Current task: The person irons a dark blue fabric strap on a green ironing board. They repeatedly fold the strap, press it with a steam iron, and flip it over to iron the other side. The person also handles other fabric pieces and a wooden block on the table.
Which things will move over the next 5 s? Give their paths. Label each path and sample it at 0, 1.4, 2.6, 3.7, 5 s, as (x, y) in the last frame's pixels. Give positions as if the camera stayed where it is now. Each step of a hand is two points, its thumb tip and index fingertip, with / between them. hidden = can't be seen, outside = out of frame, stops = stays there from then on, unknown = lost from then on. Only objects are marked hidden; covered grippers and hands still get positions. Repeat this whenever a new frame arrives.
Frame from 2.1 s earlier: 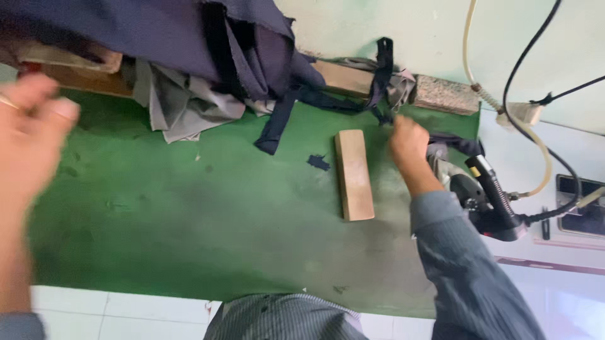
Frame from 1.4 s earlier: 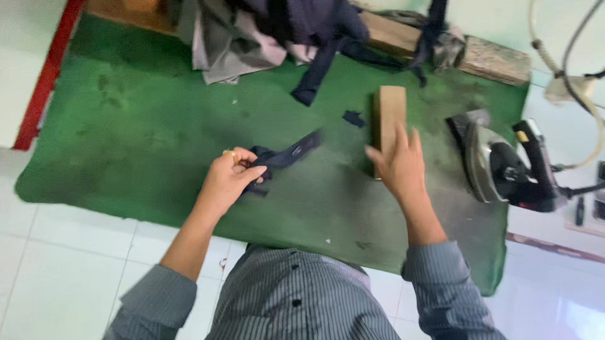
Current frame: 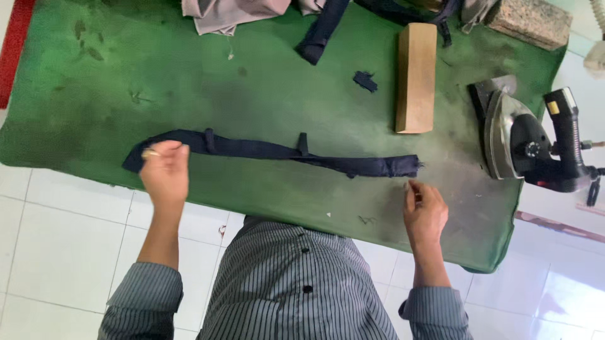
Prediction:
dark blue fabric strap with belt loops: (269, 151) (216, 143) (246, 145) (259, 130) (251, 148)
left hand: (184, 148)/(178, 145) (261, 169)/(269, 159) (196, 136)/(194, 133) (277, 136)/(280, 132) (322, 199)/(324, 195)
right hand: (409, 186)/(410, 184) (345, 195)/(350, 177) (377, 172)/(373, 168) (375, 156)/(380, 152) (345, 181)/(349, 174)

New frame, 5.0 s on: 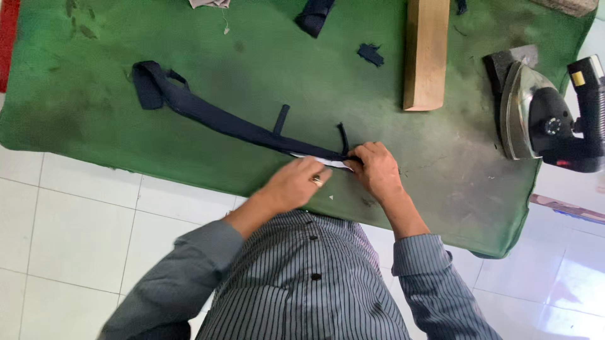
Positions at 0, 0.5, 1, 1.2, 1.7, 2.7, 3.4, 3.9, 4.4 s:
steam iron with black handle: (548, 121) (548, 121) (548, 121) (548, 121) (548, 121) (548, 121) (548, 121) (551, 116) (459, 225)
left hand: (322, 182)/(325, 178) (343, 180)/(342, 165) (345, 164)/(346, 167) (346, 162)/(336, 164) (344, 184)/(344, 172) (339, 186)/(338, 169) (368, 193)/(373, 176) (372, 197)/(368, 177) (371, 201)/(378, 181)
right hand: (348, 164)/(352, 156) (382, 167)/(391, 159) (360, 187)/(365, 188) (359, 180)/(354, 172) (360, 189)/(356, 179) (362, 182)/(362, 175) (390, 195)/(391, 180) (570, 89)/(582, 109) (459, 202)/(474, 212)

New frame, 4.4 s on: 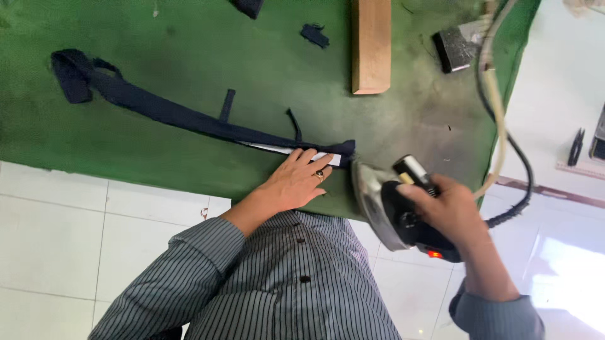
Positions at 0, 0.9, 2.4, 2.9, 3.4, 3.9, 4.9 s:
dark blue fabric strap with belt loops: (191, 121) (193, 120) (189, 113) (190, 114) (187, 114) (187, 109) (178, 105)
steam iron with black handle: (408, 210) (372, 193) (290, 173) (355, 189) (285, 175) (241, 161) (216, 154)
left hand: (324, 190)/(330, 169) (309, 186)/(313, 169) (210, 136)/(217, 129) (210, 142)/(220, 133) (195, 140)/(204, 132) (159, 116)/(165, 106) (147, 129)/(156, 116)
right hand: (404, 186)/(421, 195) (358, 187)/(383, 192) (258, 180)/(293, 170) (340, 191)/(367, 186) (259, 176)/(294, 170) (203, 157)/(245, 156) (175, 149)/(218, 147)

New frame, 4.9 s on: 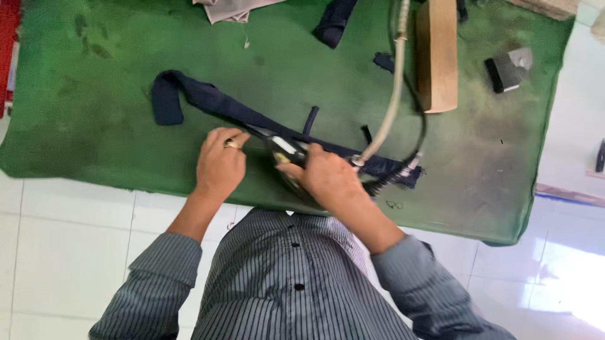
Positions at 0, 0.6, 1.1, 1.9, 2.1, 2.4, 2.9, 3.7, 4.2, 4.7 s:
dark blue fabric strap with belt loops: (269, 126) (271, 126) (274, 125) (287, 132) (284, 130) (283, 129) (276, 131) (274, 127) (274, 126) (279, 128)
steam iron with black handle: (307, 170) (406, 199) (441, 201) (413, 192) (403, 190) (390, 187) (357, 181) (312, 167) (302, 161) (376, 181)
left hand: (240, 148)/(249, 136) (320, 148)/(319, 136) (325, 134)/(321, 130) (328, 168)/(328, 157) (316, 167)/(313, 151) (304, 148)/(303, 144) (273, 162)/(283, 147) (250, 150)/(259, 132) (259, 155)/(266, 134) (298, 159)/(306, 144)
right hand: (283, 166)/(316, 164) (395, 196)/(420, 196) (432, 202)/(453, 202) (402, 199)/(422, 191) (390, 196)/(411, 189) (374, 194)/(396, 189) (349, 178)/(360, 170) (297, 162)/(319, 163) (287, 157)/(310, 159) (366, 191)/(382, 182)

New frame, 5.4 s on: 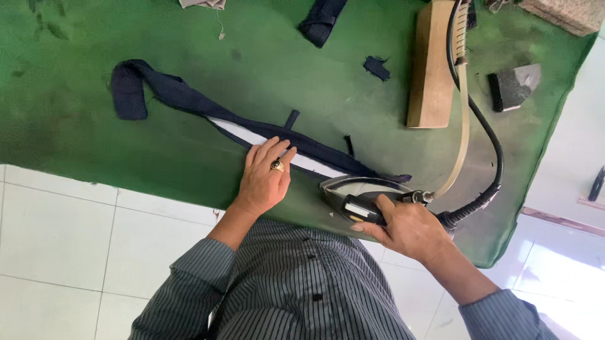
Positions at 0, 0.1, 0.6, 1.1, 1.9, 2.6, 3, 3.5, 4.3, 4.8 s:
dark blue fabric strap with belt loops: (251, 130) (251, 129) (251, 129) (256, 130) (247, 128) (247, 130) (256, 136) (253, 134) (260, 137) (400, 191)
steam iron with black handle: (371, 205) (371, 204) (371, 204) (358, 202) (276, 178) (308, 185) (391, 214) (482, 213) (522, 153) (522, 153)
left hand: (286, 164)/(296, 148) (286, 165)/(296, 147) (286, 164)/(296, 147) (280, 165)/(294, 154) (214, 150)/(224, 131) (216, 153)/(225, 132) (297, 179)/(309, 168) (325, 158)/(321, 151) (235, 130)/(238, 107) (296, 164)/(304, 154)
right hand: (360, 227)/(381, 209) (360, 227)/(380, 209) (359, 233)/(382, 212) (344, 223)/(367, 212) (252, 179)/(286, 175) (278, 198)/(311, 188) (383, 224)/(404, 214) (487, 188)/(499, 205) (379, 186)/(389, 164) (516, 222)/(535, 220)

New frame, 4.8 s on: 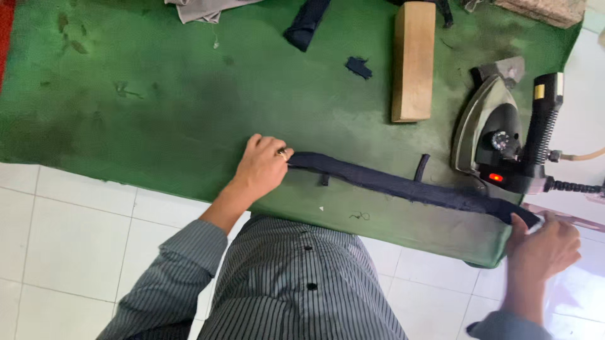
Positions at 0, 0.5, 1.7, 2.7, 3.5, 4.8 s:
dark blue fabric strap with belt loops: (388, 184) (373, 176) (367, 182) (345, 171) (346, 172) (340, 167)
steam iron with black handle: (499, 137) (499, 137) (499, 137) (499, 137) (466, 211) (319, 191)
left hand: (284, 159)/(292, 150) (269, 135)/(272, 133) (274, 146)/(269, 139) (322, 186)/(316, 171) (320, 192)/(313, 177) (248, 157)/(249, 149)
right hand: (512, 215)/(533, 212) (483, 127)/(515, 107) (312, 135)/(313, 127) (391, 132)/(392, 132) (476, 198)/(486, 213) (294, 178)/(322, 182)

